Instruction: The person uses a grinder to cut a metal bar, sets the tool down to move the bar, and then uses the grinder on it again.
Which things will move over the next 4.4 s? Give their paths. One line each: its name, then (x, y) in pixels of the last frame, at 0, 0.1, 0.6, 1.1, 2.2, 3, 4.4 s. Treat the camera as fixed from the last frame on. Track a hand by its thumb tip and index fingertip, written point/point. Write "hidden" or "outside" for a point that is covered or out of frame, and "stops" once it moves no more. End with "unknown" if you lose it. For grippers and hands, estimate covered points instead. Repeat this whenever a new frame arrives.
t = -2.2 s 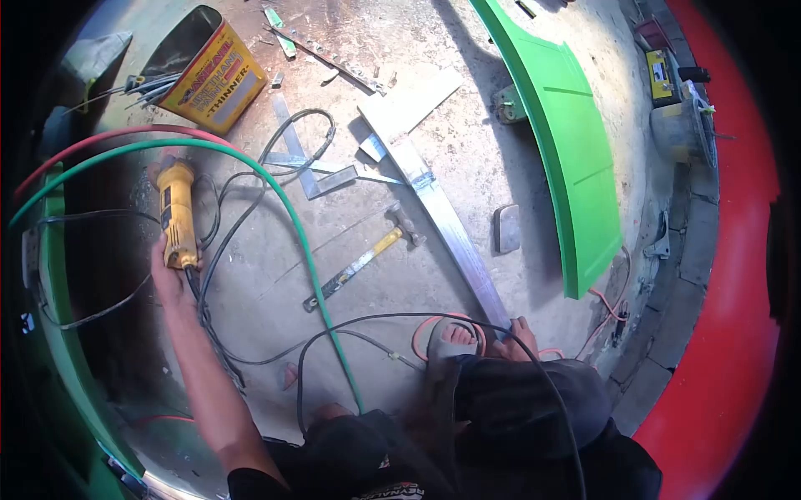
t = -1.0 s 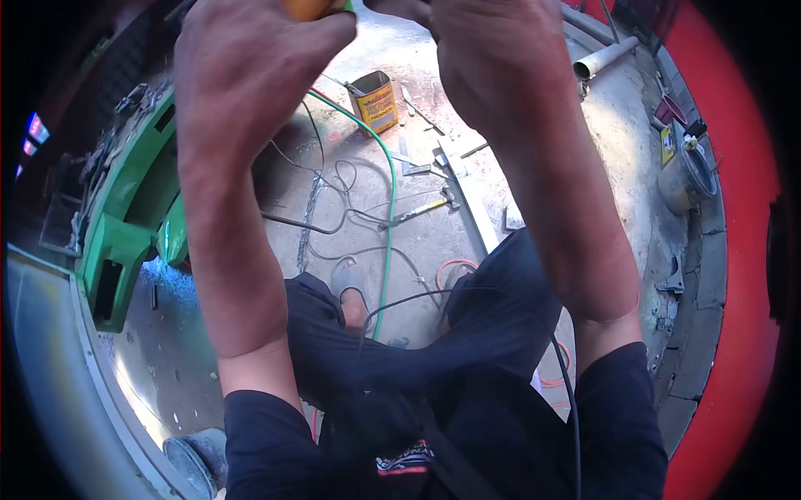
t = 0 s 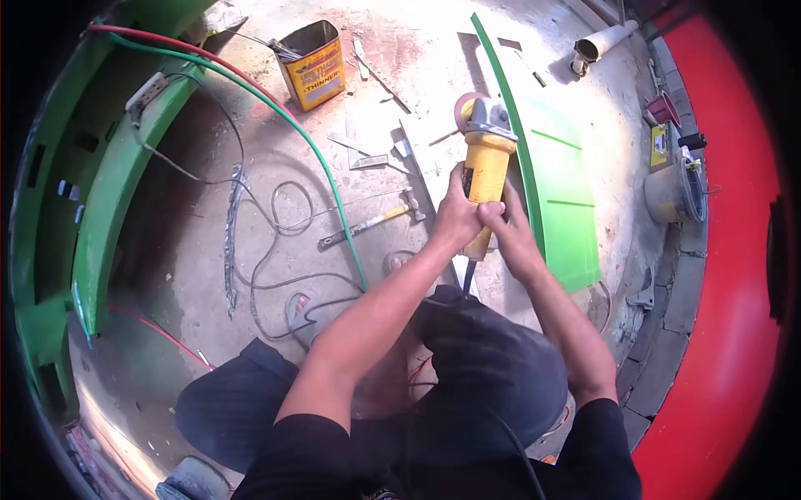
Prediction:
yellow angle grinder: (484, 169) (461, 167) (461, 178) (456, 193) (439, 211) (434, 208) (430, 209)
long metal bar with flat end plate: (433, 181) (433, 181) (433, 181) (433, 181) (421, 184) (418, 175) (417, 170)
left hand: (501, 202)/(467, 167) (484, 187)/(459, 172) (477, 188)/(460, 178) (472, 201)/(444, 197) (450, 220)/(429, 211) (447, 218)/(429, 210) (440, 218)/(424, 212)
right hand: (477, 207)/(501, 175) (452, 239)/(479, 185) (462, 241)/(478, 199) (451, 224)/(460, 217) (447, 284)/(460, 275) stops

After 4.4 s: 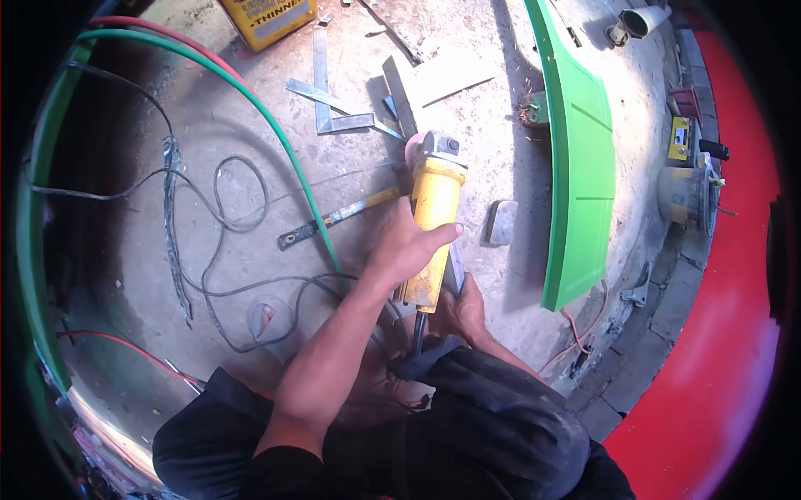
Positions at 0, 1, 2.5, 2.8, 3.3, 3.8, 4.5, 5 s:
yellow angle grinder: (436, 210) (431, 213) (433, 212) (436, 211) (438, 190) (436, 197) stops
left hand: (450, 229)/(425, 210) (453, 230)/(418, 214) (450, 231)/(425, 209) (450, 232)/(428, 210) (455, 210)/(430, 192) (454, 213)/(426, 193) stops

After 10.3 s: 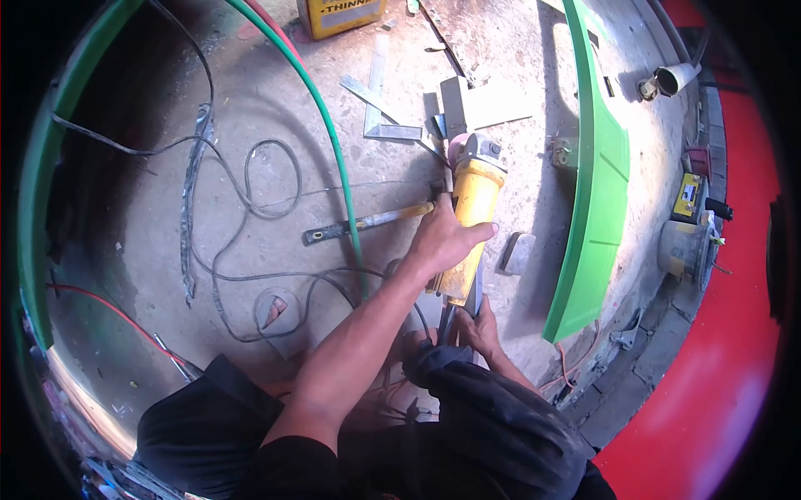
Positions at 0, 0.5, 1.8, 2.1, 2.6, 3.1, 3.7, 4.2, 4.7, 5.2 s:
yellow angle grinder: (473, 209) hidden (479, 201) (474, 201) (478, 197) (478, 191) (478, 193) stops

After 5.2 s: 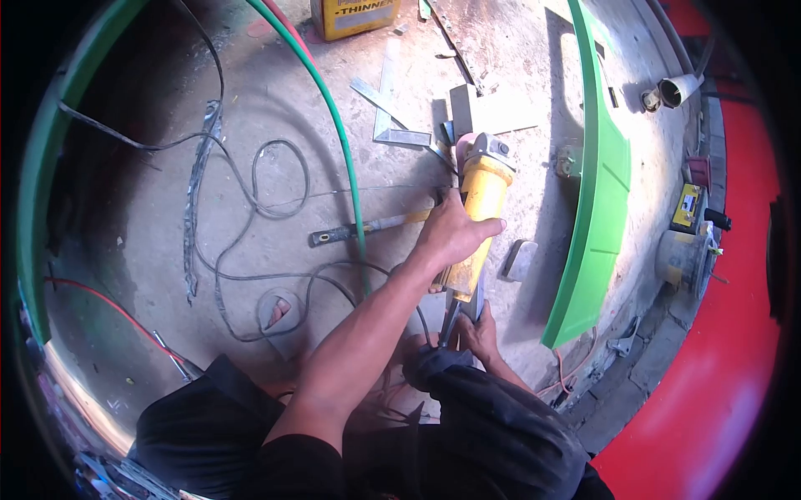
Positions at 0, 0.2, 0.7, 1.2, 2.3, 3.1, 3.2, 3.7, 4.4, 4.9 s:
yellow angle grinder: (482, 205) (483, 201) (484, 205) (488, 201) (489, 202) (485, 200) (483, 206) (482, 202) (491, 215) (499, 203)
long metal bar with flat end plate: (463, 126) (462, 125) (465, 127) (467, 125) (468, 126) (462, 124) (461, 127) (460, 125) (477, 136) (479, 133)
left hand: (500, 225)/(460, 201) (502, 226)/(461, 201) (501, 225)/(464, 201) (503, 222)/(470, 201) (506, 221)/(470, 198) (503, 222)/(463, 199) (501, 225)/(461, 200) (500, 224)/(458, 201) (508, 233)/(474, 209) (517, 216)/(483, 201)
right hand: (459, 313)/(468, 301) (460, 314)/(469, 302) (462, 314)/(468, 300) (463, 315)/(470, 299) (464, 316)/(471, 297) (459, 315)/(467, 304) (457, 313)/(467, 303) (460, 314)/(470, 304) (470, 312)/(479, 294) (493, 246)/(490, 222)

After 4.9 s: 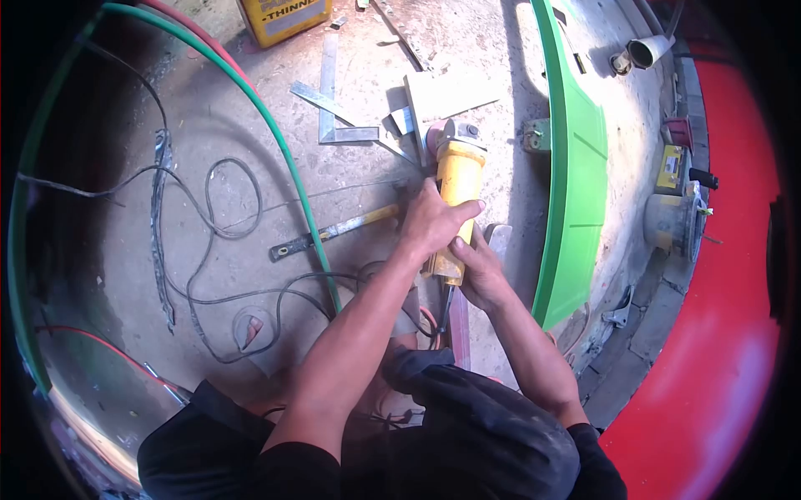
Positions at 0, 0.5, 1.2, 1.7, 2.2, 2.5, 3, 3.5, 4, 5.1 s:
right hand: (453, 239)/(452, 211) (452, 236)/(457, 206) (456, 230)/(457, 201) (455, 230)/(455, 201) (450, 229)/(453, 203) (451, 228)/(453, 202) (448, 230)/(452, 205) (447, 231)/(451, 205) (450, 228)/(453, 199) (437, 241)/(448, 210)

